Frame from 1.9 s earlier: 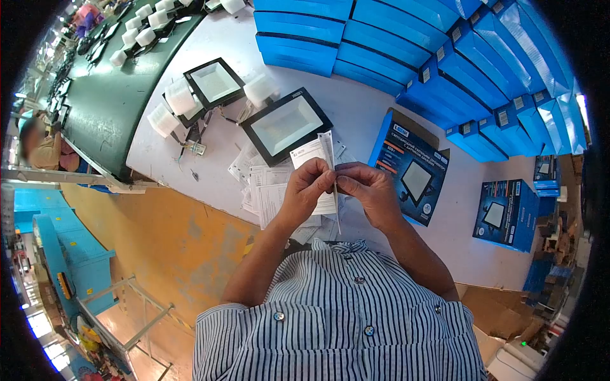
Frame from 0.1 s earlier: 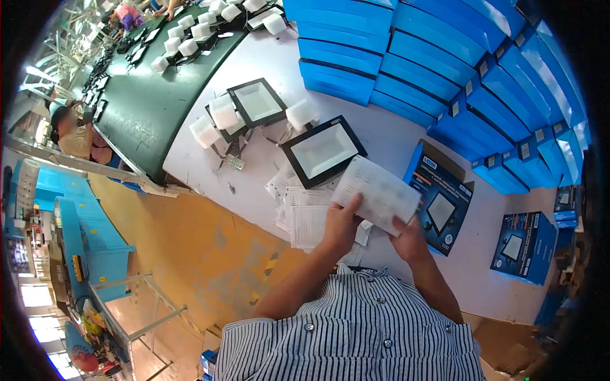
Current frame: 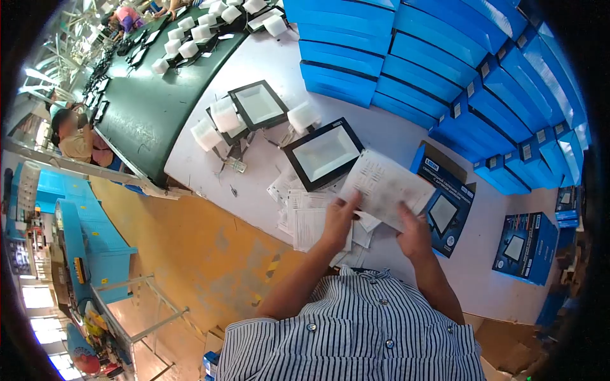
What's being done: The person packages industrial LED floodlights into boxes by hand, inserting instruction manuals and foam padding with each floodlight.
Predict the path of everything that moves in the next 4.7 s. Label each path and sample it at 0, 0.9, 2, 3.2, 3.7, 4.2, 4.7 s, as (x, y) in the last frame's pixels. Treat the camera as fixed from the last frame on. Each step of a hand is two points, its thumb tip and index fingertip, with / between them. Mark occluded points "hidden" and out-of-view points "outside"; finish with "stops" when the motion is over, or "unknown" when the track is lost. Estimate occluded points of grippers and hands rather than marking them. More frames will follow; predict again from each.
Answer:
white instruction manual: (387, 189) (437, 189) (394, 250) hidden hidden hidden hidden
black LED floodlight with foam cap: (325, 153) (331, 148) (389, 274) (457, 249) (492, 228) (513, 233) (507, 254)
blue floodlight box: (443, 202) (443, 202) (443, 202) (443, 202) (445, 205) (487, 254) (494, 262)
left hand: (357, 196)/(358, 193) (300, 145)/(293, 134) (333, 219)/(361, 199) (437, 220)/(430, 210) (441, 175)/(440, 161) (449, 242)/(456, 231) (461, 226)/(460, 176)
right hand: (391, 223)/(402, 200) (458, 210)/(450, 202) (411, 321)/(398, 265) (481, 261)/(471, 244) (513, 246)/(510, 225) (527, 237)/(523, 212) (520, 260)/(513, 239)

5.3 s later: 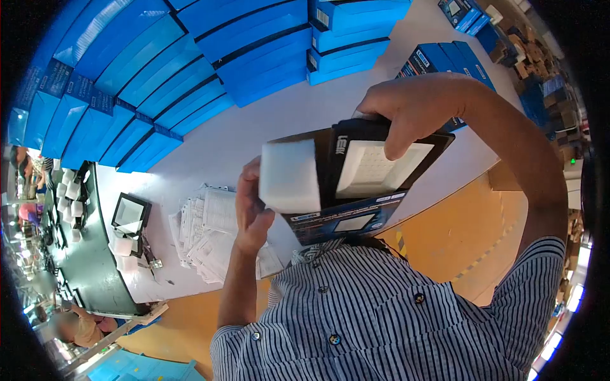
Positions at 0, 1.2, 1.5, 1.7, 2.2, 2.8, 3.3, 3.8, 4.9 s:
black LED floodlight with foam cap: (381, 166) (376, 192) (357, 204) (344, 190) (327, 191) hidden hidden hidden hidden
blue floodlight box: (345, 210) (350, 202) (351, 200) (334, 198) (321, 203) (316, 198) (321, 200) (352, 187) (416, 98)
row of three closed blue floodlight boxes: (448, 67) (448, 67) (448, 67) (448, 67) (448, 67) (448, 67) (448, 67) (448, 67) (469, 78)
left hand: (278, 207)/(268, 169) (323, 244)/(277, 183) (331, 237)/(291, 186) (317, 229)/(288, 190) (287, 229)/(269, 200) (288, 210)/(273, 174) (289, 212)/(287, 202) (318, 206)/(301, 169) (449, 126)/(412, 100)
right hand: (403, 153)/(383, 141) (392, 191)/(378, 182) (378, 203)/(369, 194) (378, 179)/(368, 159) (366, 173)/(347, 145) (353, 193)/(339, 178) (360, 198)/(343, 185) (398, 203)/(388, 180) (492, 99)/(504, 102)

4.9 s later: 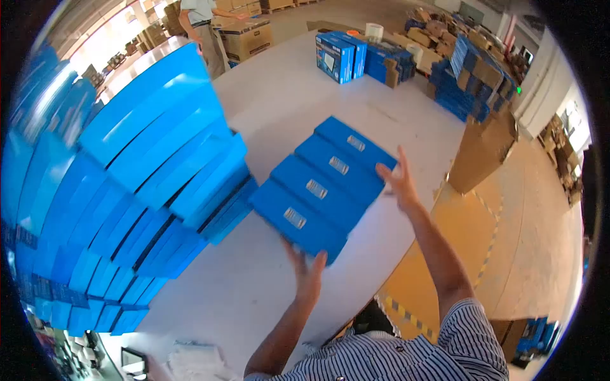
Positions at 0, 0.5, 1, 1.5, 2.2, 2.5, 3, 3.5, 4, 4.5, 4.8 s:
blue floodlight box: (296, 222) (293, 115) (289, 77) (289, 77) hidden hidden hidden hidden hidden hidden hidden
row of three closed blue floodlight boxes: (336, 170) (320, 91) (320, 69) stops
blue floodlight box: hidden hidden hidden (141, 93) (207, 115) (255, 133) (244, 316) (227, 331) stops
black LED floodlight with foam cap: (133, 362) (133, 362) (133, 362) (133, 362) (133, 362) (133, 362) (133, 362) (133, 362) (133, 362) (134, 366) outside
white instruction manual: (199, 357) (199, 357) (199, 357) (199, 357) (199, 357) (199, 357) (199, 357) (199, 357) (190, 359) (193, 348) (186, 343)
left hand: (320, 253)/(284, 237) (312, 108)/(290, 113) (307, 167)/(304, 163) (252, 317)/(250, 309) (230, 369)/(230, 361) (230, 371)/(230, 364) (162, 379)/(162, 375) (162, 366)/(156, 365) (149, 373)/(152, 373) (142, 378)/(142, 372) outside
right hand: (377, 168)/(400, 150) (348, 75)/(356, 77) (338, 116)/(336, 108) (202, 26)/(211, 51) (171, 30)/(176, 42) (339, 157)/(303, 118) (267, 338)/(264, 319) (215, 365)/(206, 356) (203, 368)/(192, 362) (197, 357)/(192, 346) (184, 349)/(181, 340)

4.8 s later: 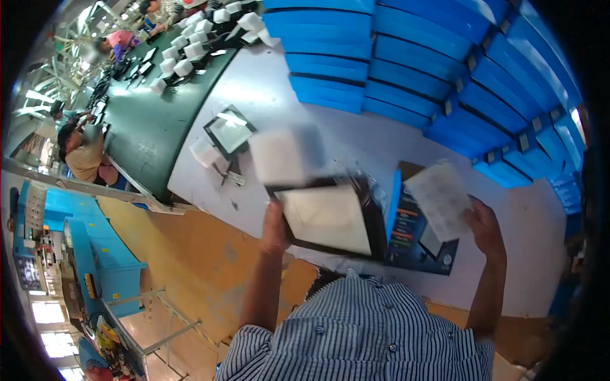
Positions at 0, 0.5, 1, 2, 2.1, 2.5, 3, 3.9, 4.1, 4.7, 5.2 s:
blue floodlight box: (421, 227) (421, 227) (421, 227) (421, 227) (421, 227) (421, 227) (421, 227) (435, 246) (440, 256) (436, 271) (436, 271)
black LED floodlight with foam cap: (324, 219) (400, 290) (391, 291) (418, 280) (420, 281) (420, 278) (416, 281) (525, 220) (515, 228) (491, 257) (494, 265)
white instruction manual: (440, 200) (429, 235) (406, 284) (449, 250) (451, 255) (452, 256) (450, 260) (510, 200) (522, 186) (486, 217) (490, 219)
left hand: (280, 200)/(294, 190) (368, 264)/(377, 228) (357, 300)/(381, 270) (387, 244)/(390, 236) (390, 247)/(393, 237) (387, 254)/(383, 241) (384, 248)/(381, 240) (440, 229)/(444, 214) (440, 244)/(445, 231) (441, 212)/(444, 180) (476, 239)/(482, 184)
right hand: (466, 213)/(460, 200) (445, 293)/(432, 275) (443, 321)/(432, 284) (439, 294)/(438, 258) (443, 295)/(441, 261) (447, 294)/(447, 257) (443, 290)/(442, 262) (547, 230)/(547, 208) (527, 226)/(525, 204) (494, 259)/(491, 241) (501, 261)/(495, 243)

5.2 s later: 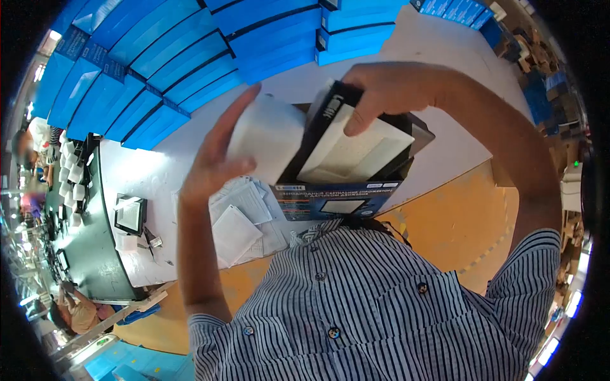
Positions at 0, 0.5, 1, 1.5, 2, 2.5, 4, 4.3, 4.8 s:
blue floodlight box: (338, 193) (338, 193) (338, 193) (344, 190) (353, 192) (360, 195) (363, 183) (327, 180) (321, 173)
black LED floodlight with foam cap: (355, 148) (366, 141) (375, 141) (386, 141) (390, 143) (395, 154) (360, 179) (344, 166) hidden
white instruction manual: (317, 102) (328, 99) (339, 96) (342, 106) (346, 115) (349, 125) hidden hidden hidden
left hand: (252, 159)/(249, 90) (288, 139)/(269, 90) (286, 159)/(256, 119) (278, 165)/(265, 135) (296, 185)/(274, 133) (304, 191)/(289, 152) (334, 214)/(301, 151) (299, 214)/(245, 160) (271, 163)/(251, 143)
right hand: (354, 137)/(341, 121) (348, 125)/(339, 115) (371, 131)/(364, 113) (382, 132)/(368, 117) (387, 133)/(370, 118) (394, 150)/(388, 137) (373, 186)/(368, 172) (412, 123)/(393, 111) (369, 149)/(362, 134)

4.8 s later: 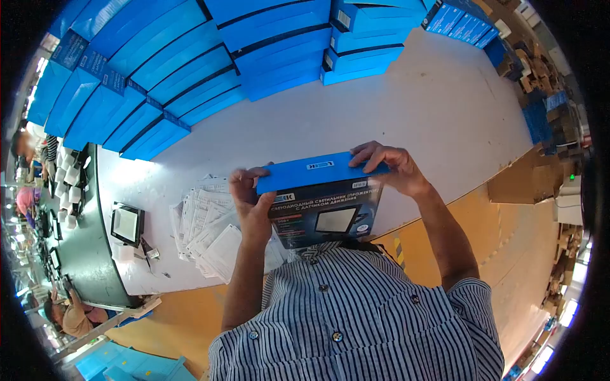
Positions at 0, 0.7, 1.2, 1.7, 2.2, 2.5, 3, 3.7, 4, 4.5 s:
blue floodlight box: (322, 198) (321, 201) (341, 198) (440, 108) stops
blue floodlight box: hidden hidden outside outside outside (477, 13) (298, 184) (287, 189) (293, 177) (293, 177)
black LED floodlight with foam cap: (127, 225) (127, 225) (127, 225) (127, 225) (127, 225) (127, 225) (127, 225) (127, 225) (126, 223) (125, 268)
left hand: (276, 195)/(256, 173) (282, 195)/(283, 185) (322, 201)/(319, 181) (342, 121)/(334, 92) outside (453, 99)/(455, 43) (254, 246)/(252, 232) (141, 236)/(144, 239) (132, 236)/(138, 231) (130, 300)/(128, 292)
right hand: (373, 185)/(368, 171) (358, 182)/(348, 171) (388, 207)/(378, 164) (483, 90)/(483, 66) outside (526, 53)/(522, 39) (352, 215)/(350, 188) (244, 251)/(225, 232) (237, 261)/(225, 245) (233, 253)/(218, 232)

